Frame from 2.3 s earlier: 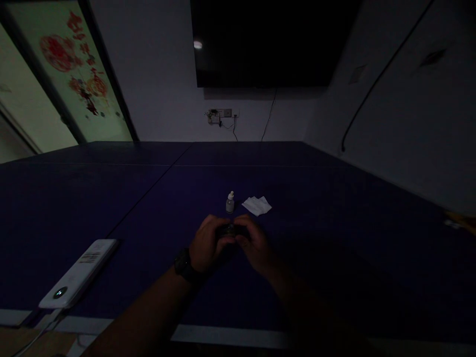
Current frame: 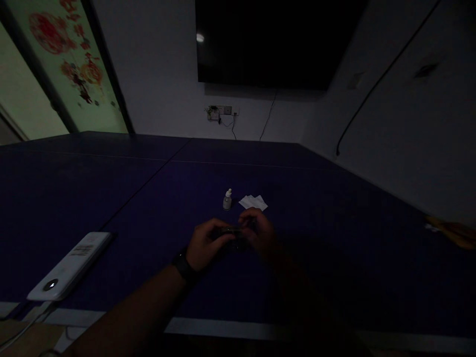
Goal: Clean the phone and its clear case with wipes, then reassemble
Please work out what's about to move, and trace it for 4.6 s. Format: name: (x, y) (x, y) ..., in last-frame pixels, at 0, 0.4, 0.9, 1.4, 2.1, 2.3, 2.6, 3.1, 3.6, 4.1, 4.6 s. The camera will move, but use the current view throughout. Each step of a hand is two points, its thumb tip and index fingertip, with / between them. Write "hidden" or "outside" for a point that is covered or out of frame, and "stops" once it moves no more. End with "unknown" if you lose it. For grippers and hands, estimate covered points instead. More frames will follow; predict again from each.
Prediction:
smartphone in patterned case: (234, 236) (234, 232) (238, 231) (240, 221) (234, 226) (234, 235) (232, 235) (236, 229) (235, 240) (232, 241) (233, 244)
left hand: (235, 235)/(231, 231) (235, 234)/(230, 235) (236, 244)/(231, 244) (221, 220)/(223, 220) (220, 210)/(222, 216) (219, 209)/(223, 216) (221, 212)/(224, 213) (232, 230)/(237, 223) (235, 241)/(234, 241) (225, 213)/(220, 217) (227, 221)/(222, 227)
right hand: (238, 228)/(237, 222) (238, 228)/(239, 230) (239, 231)/(240, 226) (251, 221)/(250, 212) (244, 223)/(242, 222) (238, 233)/(241, 237) (236, 242)/(235, 237) (240, 225)/(238, 222) (236, 241)/(238, 239) (237, 215)/(239, 220) (233, 221)/(238, 227)

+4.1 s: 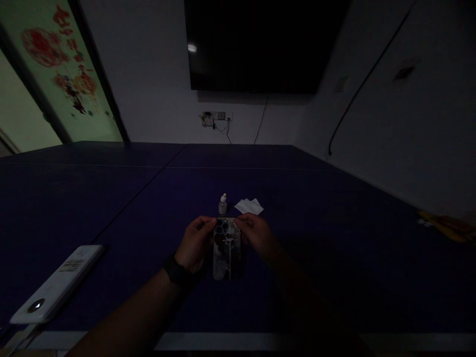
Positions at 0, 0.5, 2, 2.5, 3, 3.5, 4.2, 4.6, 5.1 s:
left hand: (219, 219)/(215, 224) (223, 227)/(219, 234) (214, 225)/(219, 226) (244, 218)/(239, 225) (246, 203)/(241, 203) (246, 209)/(240, 205) (237, 218)/(248, 215) (233, 217)/(244, 213) (234, 215)/(240, 213)
right hand: (232, 220)/(235, 226) (230, 226)/(235, 233) (252, 213)/(255, 211) (252, 205)/(252, 206) (259, 202)/(255, 203) (250, 208)/(254, 195) (249, 212)/(254, 191) (254, 210)/(256, 200) (252, 206)/(251, 203)

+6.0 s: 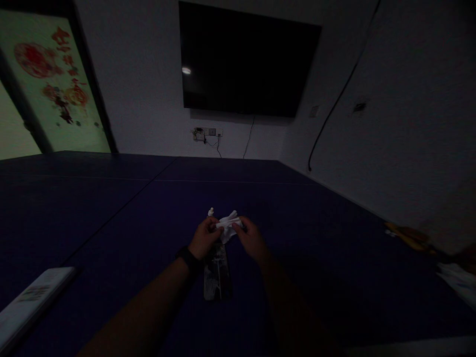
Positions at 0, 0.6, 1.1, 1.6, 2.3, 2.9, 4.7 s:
smartphone in patterned case: (217, 272) (217, 272) (217, 272) (217, 272) (217, 272) (217, 272) (226, 236)
left hand: (226, 228)/(219, 227) (222, 228)/(215, 220) (206, 221)/(205, 219) (192, 217)/(196, 216) (182, 233)/(185, 225) (182, 233)/(185, 224) unknown
right hand: (233, 223)/(231, 225) (234, 222)/(240, 216) (239, 223)/(240, 214) (225, 232)/(223, 222) (246, 227)/(246, 220) (249, 228)/(246, 220) (234, 215)/(214, 225)

